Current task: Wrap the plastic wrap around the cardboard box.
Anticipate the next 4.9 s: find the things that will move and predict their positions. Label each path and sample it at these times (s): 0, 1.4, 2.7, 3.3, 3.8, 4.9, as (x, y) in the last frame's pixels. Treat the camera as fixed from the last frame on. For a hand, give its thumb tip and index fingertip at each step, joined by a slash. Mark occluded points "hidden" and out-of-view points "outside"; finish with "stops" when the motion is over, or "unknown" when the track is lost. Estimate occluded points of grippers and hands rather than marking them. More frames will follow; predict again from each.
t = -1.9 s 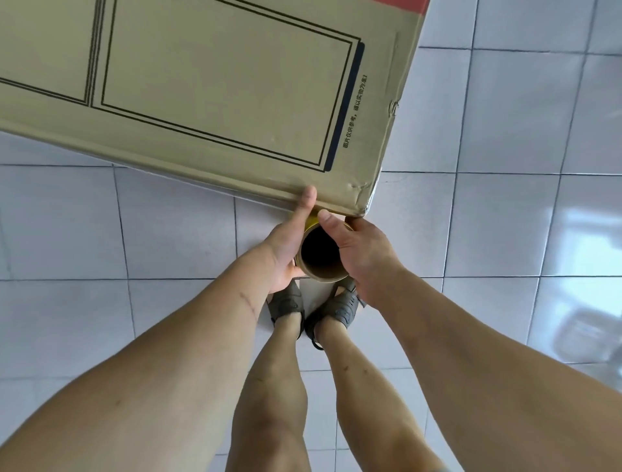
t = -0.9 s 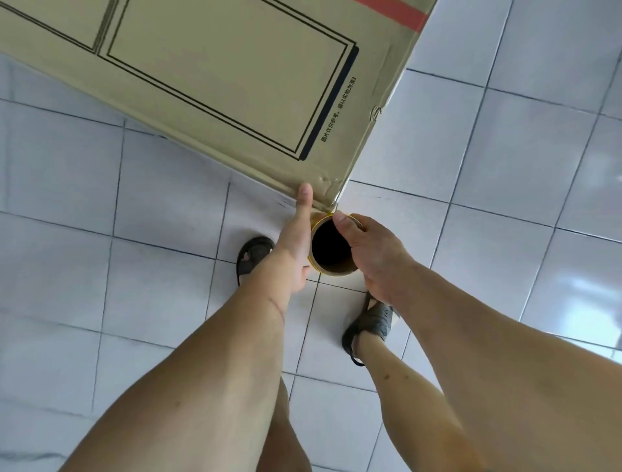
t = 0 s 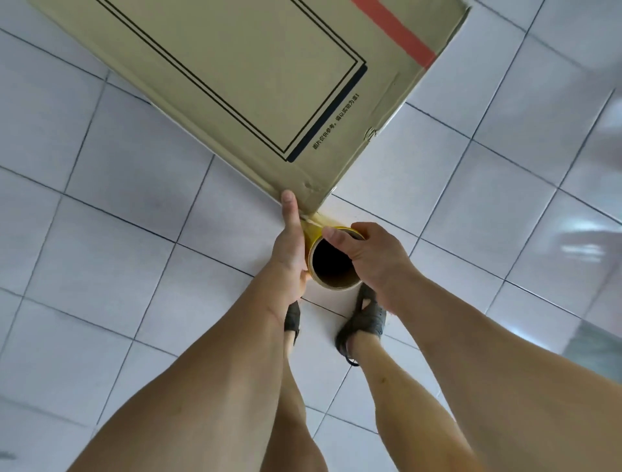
yellow roll of plastic wrap: (330, 253) (385, 202) (378, 197) (395, 182) (418, 155) (453, 110)
left hand: (289, 180)/(324, 216) (317, 194)/(370, 187) (287, 198)/(304, 198) (344, 171)/(364, 179) (367, 123)/(395, 145) (411, 44)/(407, 111)
right hand: (325, 220)/(346, 221) (367, 179)/(368, 166) (376, 161)/(372, 161) (382, 162)/(380, 151) (403, 123)/(397, 130) (436, 58)/(428, 94)

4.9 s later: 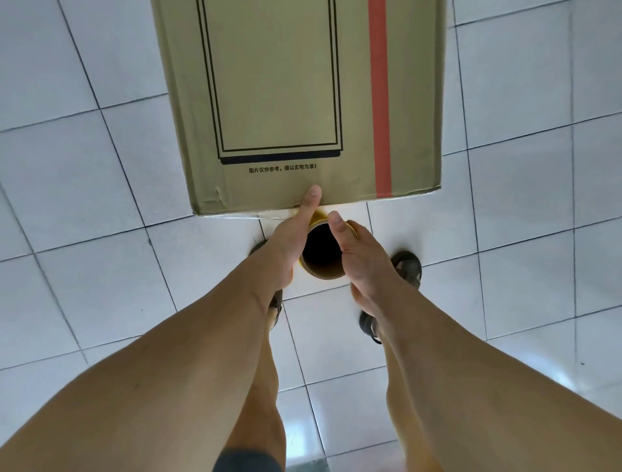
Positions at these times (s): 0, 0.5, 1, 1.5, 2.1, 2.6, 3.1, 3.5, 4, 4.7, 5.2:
yellow roll of plastic wrap: (325, 245) (365, 241) (394, 239) (418, 229) (452, 216) (469, 214) (479, 205) (485, 196) (500, 173) (503, 147) (484, 122)
left hand: (320, 175)/(321, 212) (357, 181)/(356, 219) (380, 169)/(392, 212) (399, 158)/(394, 205) (427, 157)/(423, 204) (444, 162)/(429, 207) (451, 158)/(428, 197) (436, 159)/(435, 188) (441, 163)/(464, 167) (446, 173)/(438, 160) (438, 182)/(443, 142)
right hand: (325, 202)/(337, 217) (380, 203)/(369, 220) (402, 199)/(396, 208) (425, 191)/(415, 208) (452, 186)/(442, 191) (468, 184)/(460, 180) (473, 174)/(467, 166) (481, 171)/(470, 167) (493, 147)/(476, 138) (489, 137)/(466, 123) (460, 109)/(454, 107)

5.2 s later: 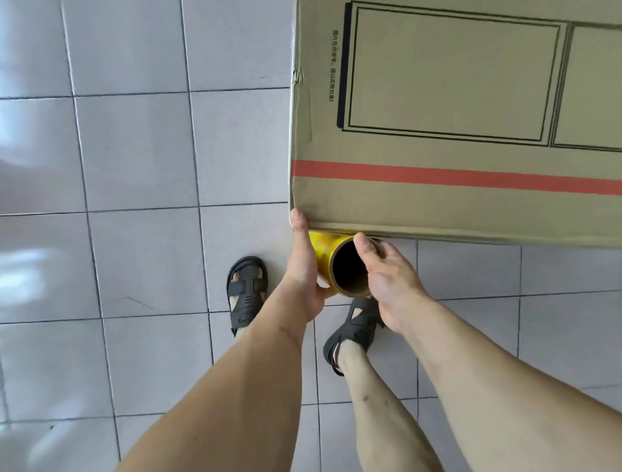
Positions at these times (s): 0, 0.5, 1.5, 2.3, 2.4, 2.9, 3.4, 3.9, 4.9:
yellow roll of plastic wrap: (342, 262) (344, 261) (340, 260) (346, 261) (345, 262) (351, 276) (376, 278) (393, 276) (457, 277)
left hand: (295, 203)/(329, 240) (295, 201)/(335, 232) (282, 193)/(304, 196) (281, 201)/(319, 207) (290, 221)/(330, 217) (359, 207)/(343, 243) (389, 215)/(366, 251) (409, 211)/(392, 256) (451, 218)/(454, 264)
right hand: (359, 230)/(359, 240) (357, 231)/(360, 236) (356, 232)/(360, 237) (349, 236)/(353, 237) (345, 236)/(351, 237) (356, 253)/(363, 245) (387, 247)/(387, 248) (411, 247)/(403, 250) (484, 240)/(462, 247)

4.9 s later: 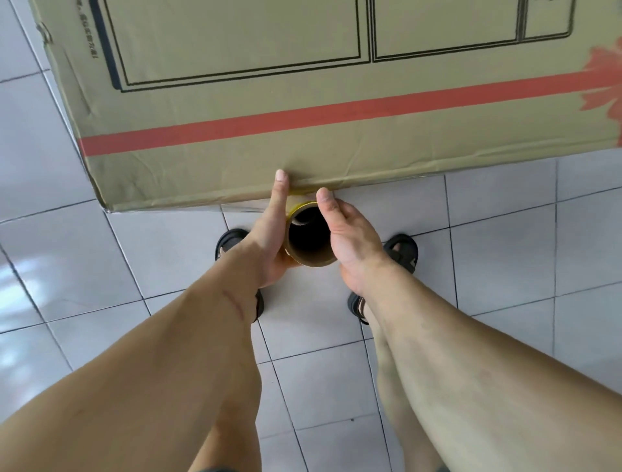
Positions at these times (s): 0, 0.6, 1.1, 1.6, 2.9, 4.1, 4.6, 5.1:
yellow roll of plastic wrap: (310, 232) (334, 235) (358, 234) (378, 230) (441, 222) (505, 210) (535, 203) (547, 205)
left hand: (284, 171)/(320, 216) (334, 156)/(331, 203) (336, 165)/(365, 219) (346, 170)/(385, 216) (416, 163)/(434, 207) (495, 144)/(490, 195) (556, 134)/(510, 188) (544, 143)/(516, 188)
right hand: (315, 190)/(319, 198) (345, 190)/(346, 201) (367, 193)/(359, 204) (383, 189)/(383, 197) (457, 182)/(448, 189) (541, 163)/(508, 177) (565, 159)/(529, 172) (587, 160)/(550, 172)

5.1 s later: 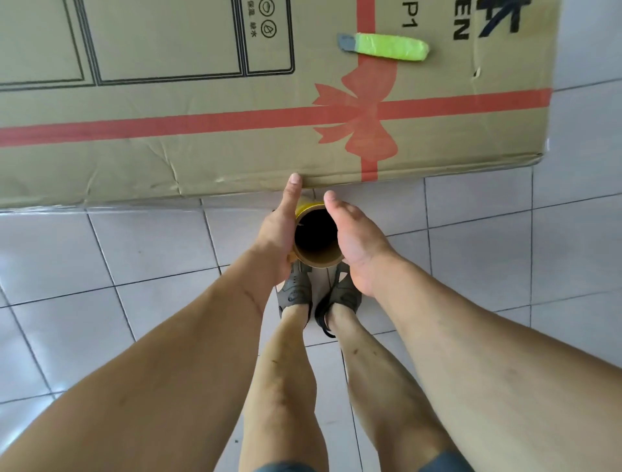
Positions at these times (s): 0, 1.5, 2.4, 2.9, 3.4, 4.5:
yellow roll of plastic wrap: (317, 233) (401, 225) (452, 218) (477, 219) (494, 213) (559, 200)
left hand: (295, 172)/(311, 214) (379, 164)/(399, 211) (440, 158)/(444, 202) (459, 160)/(470, 204) (495, 156)/(479, 196) (565, 144)/(521, 190)
right hand: (326, 192)/(325, 200) (433, 186)/(413, 199) (485, 177)/(459, 189) (495, 178)/(475, 188) (508, 175)/(497, 177) (568, 169)/(533, 169)

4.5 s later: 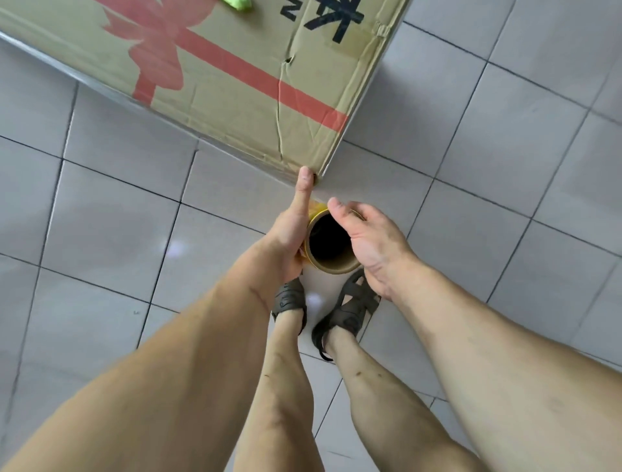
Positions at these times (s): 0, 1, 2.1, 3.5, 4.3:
yellow roll of plastic wrap: (329, 238) (370, 222) (382, 161) (386, 140) (387, 132)
left hand: (323, 168)/(334, 227) (311, 171)/(363, 204) (294, 171)/(321, 176) (278, 179)/(302, 170) (324, 116)/(359, 111)
right hand: (319, 196)/(334, 204) (355, 185)/(362, 185) (362, 130)/(367, 139) (360, 101)/(364, 113) (362, 102)/(366, 112)

